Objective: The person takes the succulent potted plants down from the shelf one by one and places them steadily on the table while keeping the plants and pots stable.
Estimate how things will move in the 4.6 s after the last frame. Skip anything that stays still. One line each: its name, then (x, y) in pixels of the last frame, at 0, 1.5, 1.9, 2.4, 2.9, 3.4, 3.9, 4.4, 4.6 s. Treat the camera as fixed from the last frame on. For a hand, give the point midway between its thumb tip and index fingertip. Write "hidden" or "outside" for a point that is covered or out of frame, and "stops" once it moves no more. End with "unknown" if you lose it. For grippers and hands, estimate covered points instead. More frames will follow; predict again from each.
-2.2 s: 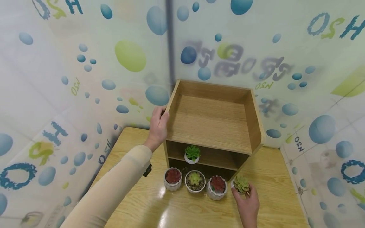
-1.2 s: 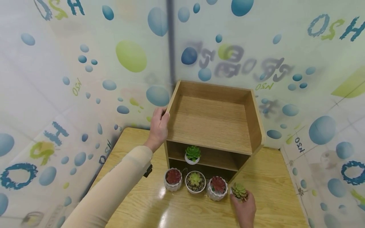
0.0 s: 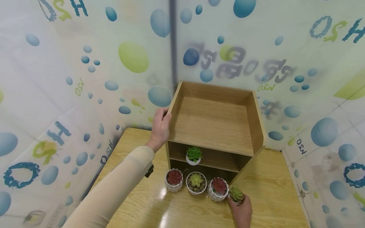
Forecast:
right hand: (233, 198) (232, 200) (234, 201) (244, 184) (253, 170) (258, 156) (263, 141) (263, 135) (261, 132)

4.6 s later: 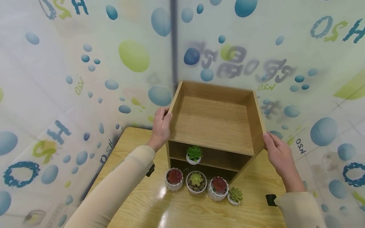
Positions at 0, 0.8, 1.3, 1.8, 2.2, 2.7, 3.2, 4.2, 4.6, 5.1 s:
left hand: (168, 111) (168, 111) (168, 111) (169, 111) (168, 110) (166, 116) (165, 121) (166, 134) (165, 141) (167, 148)

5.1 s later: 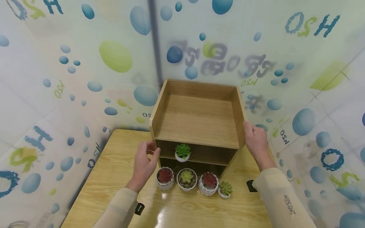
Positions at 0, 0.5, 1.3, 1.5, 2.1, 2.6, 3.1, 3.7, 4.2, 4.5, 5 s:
bright green succulent in small white pot: (182, 153) (182, 153) (182, 153) (182, 153) (182, 153) (182, 152) (182, 152) (178, 158) (176, 166) (175, 170) (174, 176)
left hand: (154, 147) (162, 149) (172, 153) (174, 154) (176, 153) (179, 153) (179, 155) (176, 159) (174, 168) (173, 172) (172, 177)

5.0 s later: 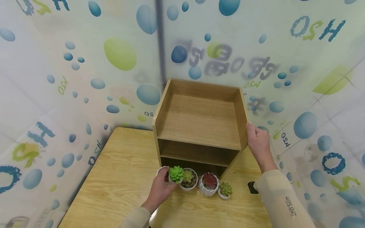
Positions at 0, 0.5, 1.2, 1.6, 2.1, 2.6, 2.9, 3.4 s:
bright green succulent in small white pot: (176, 175) (177, 182) (175, 188) (174, 190) stops
left hand: (173, 177) (173, 184) (172, 191) (171, 193) (172, 196) stops

